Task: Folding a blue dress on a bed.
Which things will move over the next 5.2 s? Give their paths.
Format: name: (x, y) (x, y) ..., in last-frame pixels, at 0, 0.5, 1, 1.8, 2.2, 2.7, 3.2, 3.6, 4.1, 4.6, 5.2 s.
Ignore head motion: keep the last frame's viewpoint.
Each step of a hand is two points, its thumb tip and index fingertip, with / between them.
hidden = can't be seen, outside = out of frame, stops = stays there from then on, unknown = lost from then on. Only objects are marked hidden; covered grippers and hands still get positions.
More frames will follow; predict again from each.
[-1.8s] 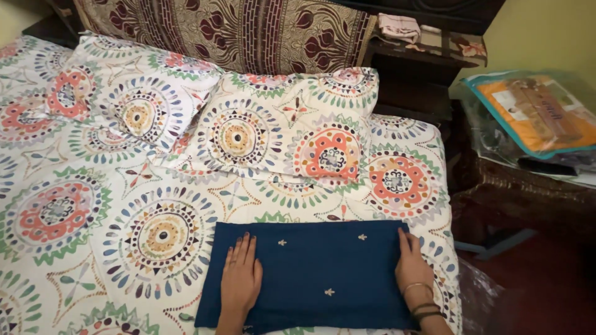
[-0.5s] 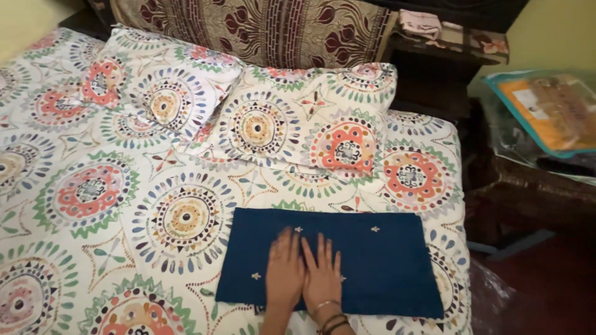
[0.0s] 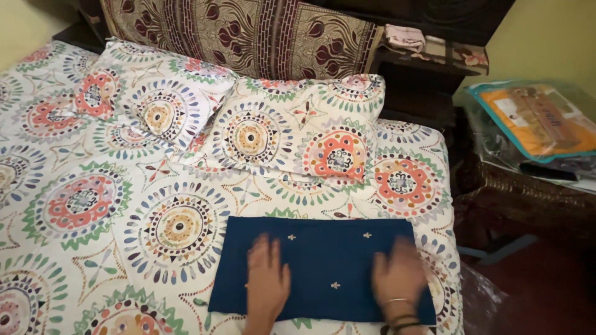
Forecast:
blue embroidered dress: (321, 269) (321, 269) (321, 269) (321, 269) (321, 269) (320, 270) (216, 266) (245, 269) (265, 267) stops
left hand: (285, 262)/(274, 238) (258, 243)/(260, 223) (297, 259)/(293, 235) (294, 255)/(291, 233) (232, 249)/(212, 244) (237, 282)/(239, 234) (136, 268)/(144, 217) (217, 267)/(219, 230) (252, 262)/(249, 241) (251, 264)/(246, 244) (239, 263)/(219, 244)
right hand: (375, 257)/(395, 240) (364, 244)/(381, 219) (313, 261)/(316, 236) (307, 258)/(311, 233) (357, 250)/(371, 225) (308, 277)/(309, 247) (241, 268)/(237, 240) (240, 260)/(240, 238) (301, 269)/(313, 234) (294, 268)/(308, 234) (278, 259)/(292, 230)

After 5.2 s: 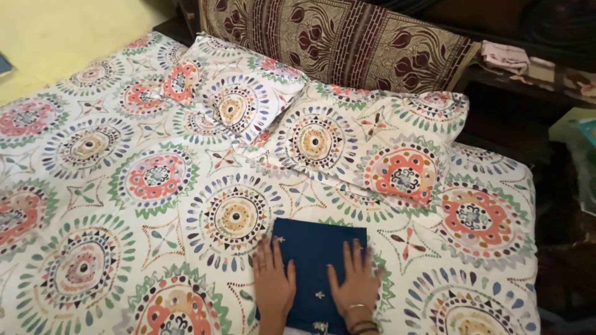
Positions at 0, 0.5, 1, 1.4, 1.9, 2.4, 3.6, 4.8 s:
blue embroidered dress: (315, 276) (315, 276) (313, 273) (321, 261) (347, 264) (347, 288) stops
left hand: (291, 262)/(276, 239) (287, 256)/(278, 235) (278, 260)/(256, 256) (282, 251)/(288, 245) (307, 262)/(311, 253) (294, 261)/(277, 246) (329, 304)/(312, 273) (359, 313)/(364, 298)
right hand: (328, 267)/(346, 240) (298, 269)/(293, 241) (329, 298)/(336, 268) (334, 302)/(328, 269) (382, 272)/(383, 257) (395, 280)/(402, 269) (356, 309)/(380, 280) (362, 313)/(371, 292)

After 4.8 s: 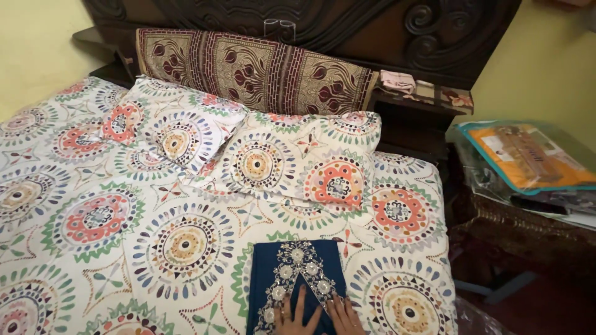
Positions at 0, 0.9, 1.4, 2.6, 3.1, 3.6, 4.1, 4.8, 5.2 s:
left hand: (318, 321)/(320, 304) (249, 292)/(249, 286) (316, 276)/(309, 256) (286, 283)/(274, 260) (303, 284)/(292, 258) stops
right hand: (324, 323)/(330, 299) (356, 306)/(363, 289) (317, 276)/(318, 252) (322, 267)/(323, 253) (315, 277)/(308, 267) (316, 275)/(308, 266) (316, 275)/(308, 266) (320, 266)/(319, 260) (309, 268)/(321, 260)

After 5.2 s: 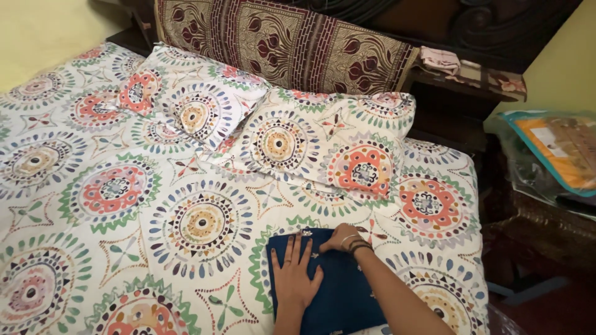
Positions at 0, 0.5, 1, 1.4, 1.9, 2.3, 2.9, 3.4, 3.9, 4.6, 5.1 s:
left hand: (319, 267)/(309, 239) (318, 266)/(308, 239) (319, 267)/(309, 238) (318, 266)/(308, 238) (317, 266)/(308, 239) (319, 266)/(308, 238) (318, 266)/(308, 239) (318, 266)/(308, 238) (318, 267)/(307, 238) (319, 259)/(313, 237) (283, 262)/(269, 241)
right hand: (322, 250)/(334, 244) (324, 248)/(339, 238) (319, 250)/(337, 237) (321, 250)/(337, 241) (326, 245)/(334, 243) (319, 249)/(335, 240) (320, 250)/(337, 237) (318, 249)/(337, 237) (317, 250)/(335, 240) (324, 262)/(324, 239) (354, 257)/(367, 236)

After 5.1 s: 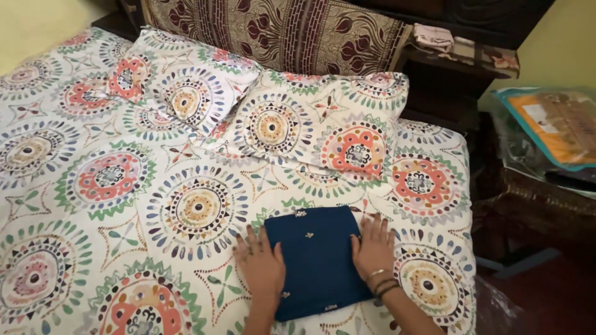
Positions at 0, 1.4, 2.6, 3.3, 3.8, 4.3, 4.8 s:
left hand: (281, 245)/(266, 224) (319, 243)/(306, 221) (292, 242)/(280, 221) (292, 242)/(281, 222) (301, 253)/(289, 228) (289, 258)/(269, 238) (306, 237)/(295, 218)
right hand: (350, 239)/(362, 219) (327, 246)/(334, 222) (321, 250)/(314, 233) (321, 251)/(315, 234) (316, 256)/(316, 238) (332, 248)/(341, 224) (313, 233)/(315, 213)

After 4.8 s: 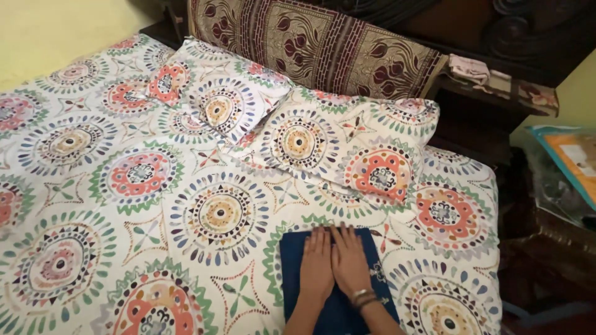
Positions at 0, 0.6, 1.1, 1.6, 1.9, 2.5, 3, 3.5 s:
blue embroidered dress: (336, 283) (336, 283) (338, 279) (334, 269) (345, 270) (346, 238) (345, 253) (345, 253)
left hand: (328, 255)/(318, 233) (314, 251)/(301, 229) (308, 270)/(294, 246) (340, 299)/(344, 268) (322, 268)/(324, 246) (314, 258)/(313, 235) (334, 243)/(325, 219) (328, 271)/(307, 248)
right hand: (336, 251)/(339, 231) (349, 252)/(360, 232) (372, 264)/(385, 257) (379, 249)/(369, 249) (378, 264)/(371, 260) (381, 267)/(384, 261) (354, 245)/(366, 225) (356, 276)/(377, 253)

